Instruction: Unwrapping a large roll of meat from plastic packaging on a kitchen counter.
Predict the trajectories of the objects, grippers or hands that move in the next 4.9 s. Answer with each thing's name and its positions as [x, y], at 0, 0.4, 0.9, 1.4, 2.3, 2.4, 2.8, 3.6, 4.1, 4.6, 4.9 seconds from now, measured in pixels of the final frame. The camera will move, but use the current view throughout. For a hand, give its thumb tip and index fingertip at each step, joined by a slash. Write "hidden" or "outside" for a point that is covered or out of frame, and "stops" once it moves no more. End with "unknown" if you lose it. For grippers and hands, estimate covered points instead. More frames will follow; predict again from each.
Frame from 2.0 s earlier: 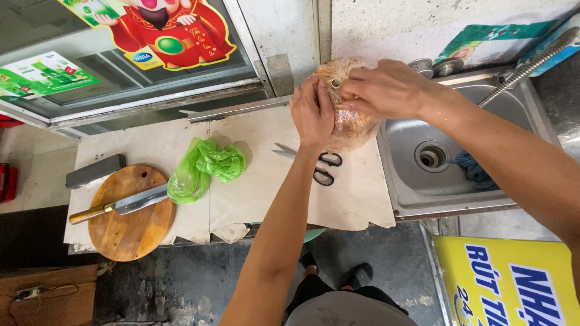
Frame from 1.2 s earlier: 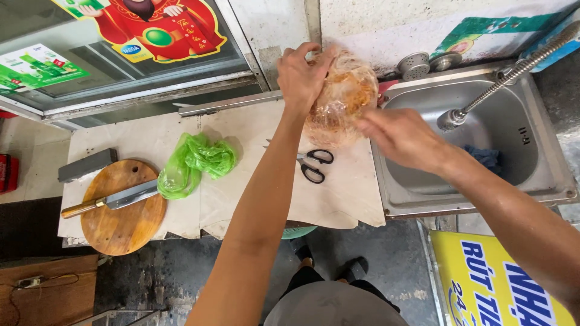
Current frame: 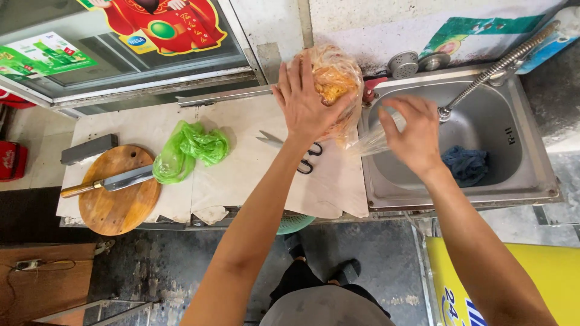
large roll of marinated meat: [330, 92] [324, 91] [319, 100] [316, 89] [310, 102] [308, 102] [305, 103] [309, 95] [308, 97] [313, 102] [312, 104]
clear plastic wrap: [355, 138] [337, 134] [332, 141] [331, 138] [321, 146] [320, 148] [315, 148] [326, 141] [337, 152] [322, 154] [321, 147]
left hand: [352, 94]/[306, 53] [334, 115]/[302, 48] [317, 124]/[311, 57] [333, 117]/[311, 56] [298, 81]/[293, 78] [295, 77]/[291, 78] [300, 78]/[299, 68] [297, 85]/[294, 67] [289, 81]/[293, 66] [305, 93]/[304, 82] [297, 92]/[290, 69]
right hand: [381, 114]/[385, 104] [339, 68]/[344, 65] [398, 116]/[385, 131] [367, 121]/[372, 132] [316, 83]/[316, 61] [308, 82]/[305, 55] [309, 74]/[299, 64] [331, 43]/[326, 57] [411, 152]/[408, 157] [341, 100]/[340, 80] [308, 85]/[310, 77]

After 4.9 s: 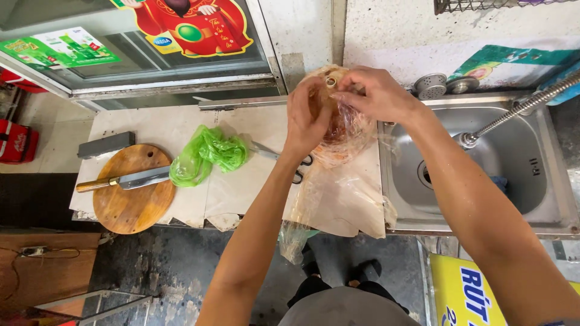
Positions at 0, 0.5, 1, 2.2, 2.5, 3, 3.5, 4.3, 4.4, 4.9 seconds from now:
large roll of marinated meat: [339, 118] [334, 113] [332, 113] [331, 103] [332, 106] [327, 108] [340, 104] [357, 106] [358, 104] [354, 108]
clear plastic wrap: [344, 163] [342, 156] [339, 159] [371, 162] [366, 159] [335, 150] [354, 132] [393, 148] [382, 146] [370, 146]
black-handled scissors: [279, 158] [279, 158] [279, 158] [279, 158] [279, 158] [255, 131] [243, 124] stops
left hand: [324, 104]/[319, 80] [315, 77]/[310, 66] [314, 85]/[304, 62] [368, 115]/[347, 86] [367, 117]/[351, 91] [324, 138]/[306, 80] [256, 130]/[255, 122] [354, 74]/[354, 63] [353, 79]/[356, 62] [364, 81]/[357, 59]
right hand: [337, 98]/[339, 90] [350, 103]/[358, 104] [333, 86]/[353, 106] [387, 123]/[390, 110] [315, 66]/[313, 54] [338, 61]/[347, 71] [384, 98]/[387, 114] [432, 175]/[436, 189] [427, 174]/[443, 168] [382, 75]/[377, 70]

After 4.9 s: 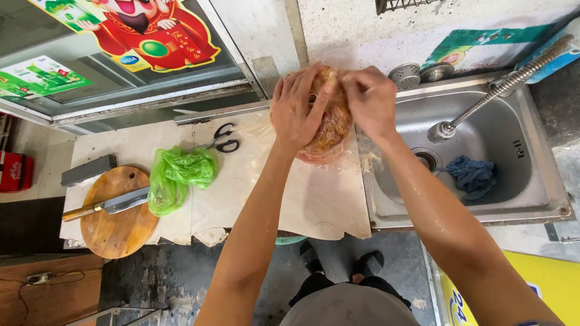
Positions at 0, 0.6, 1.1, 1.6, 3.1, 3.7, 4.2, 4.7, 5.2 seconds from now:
large roll of marinated meat: [321, 116] [316, 123] [310, 127] [313, 121] [306, 115] [300, 116] [302, 116] [300, 118] [301, 111]
clear plastic wrap: [344, 152] [357, 166] [334, 167] [353, 139] [349, 151] [339, 158] [346, 153] [363, 123] [359, 155]
left hand: [327, 88]/[318, 65] [302, 122]/[316, 85] [316, 111]/[316, 80] [301, 120]/[298, 73] [341, 135]/[335, 89] [310, 147]/[306, 105] [327, 127]/[332, 104] [293, 144]/[308, 118] [349, 127]/[325, 79]
right hand: [348, 78]/[343, 73] [421, 159]/[439, 152] [321, 115]/[318, 101] [428, 100]/[415, 100] [359, 131]/[364, 127] [397, 181]/[395, 180] [411, 188]/[409, 182] [543, 161]/[548, 143] [348, 116]/[352, 98]

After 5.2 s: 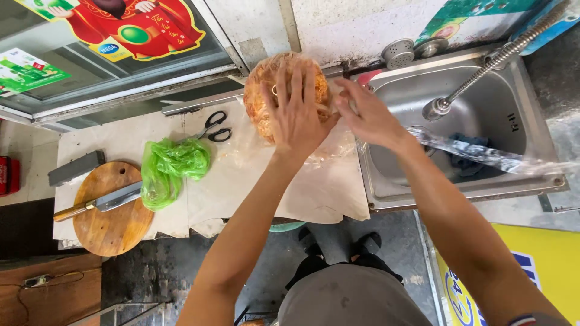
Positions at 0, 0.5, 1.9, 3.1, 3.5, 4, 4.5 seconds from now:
large roll of marinated meat: [286, 98] [272, 106] [268, 112] [275, 104] [268, 112] stops
clear plastic wrap: [349, 140] [352, 103] [357, 109] [334, 124] [357, 102] [334, 141] [332, 130]
left hand: [338, 112]/[310, 62] [247, 148]/[256, 114] [235, 144]/[246, 118] [295, 130]/[293, 95] [221, 120]/[228, 95] [305, 99]/[263, 67] [267, 142]/[223, 74]
right hand: [336, 101]/[339, 82] [417, 119]/[419, 127] [440, 125]/[429, 122] [374, 146]/[384, 154] [479, 125]/[485, 130] [334, 136]/[338, 105] [365, 135]/[378, 140]

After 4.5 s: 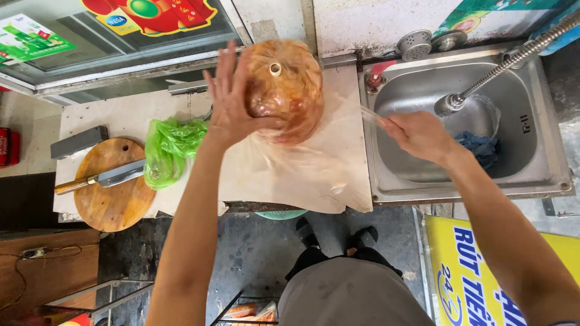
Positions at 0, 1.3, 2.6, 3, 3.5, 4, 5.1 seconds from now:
large roll of marinated meat: [283, 92] [286, 90] [288, 90] [283, 94] [288, 91] [278, 90] [271, 97]
clear plastic wrap: [349, 118] [354, 114] [338, 127] [357, 129] [362, 139] hidden [362, 131]
left hand: [283, 125]/[244, 49] [278, 128]/[259, 52] [313, 99]/[279, 44] [231, 92]/[187, 51] [320, 102]/[294, 63] [267, 134]/[265, 65] [218, 101]/[173, 55]
right hand: [383, 126]/[395, 131] [382, 126]/[386, 133] [350, 113]/[350, 117] [457, 143]/[443, 140] [459, 164]/[447, 162] unknown

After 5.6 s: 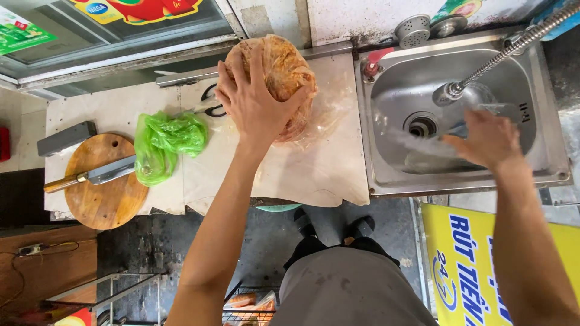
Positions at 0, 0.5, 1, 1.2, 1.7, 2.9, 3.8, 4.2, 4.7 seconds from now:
large roll of marinated meat: [270, 89] [272, 87] [259, 101] [264, 103] [259, 110] [246, 115] [254, 111] [266, 96] [267, 97]
clear plastic wrap: [399, 134] [331, 113] [356, 128] [360, 130] [352, 142] [321, 161] [340, 122] [358, 108] [321, 141]
left hand: [306, 88]/[258, 45] [308, 88]/[266, 44] [207, 109]/[159, 65] [255, 97]/[212, 72] [266, 126]/[241, 78] [291, 111]/[243, 82] [264, 148]/[249, 101] [224, 95]/[219, 65] [314, 88]/[274, 57]
right hand: [442, 138]/[465, 111] [333, 101]/[336, 103] [431, 130]/[434, 138] [434, 132]/[439, 137] [442, 146]/[442, 143] [309, 147]/[310, 142] [405, 123]/[402, 118] [492, 110]/[500, 119] [328, 130]/[334, 103]

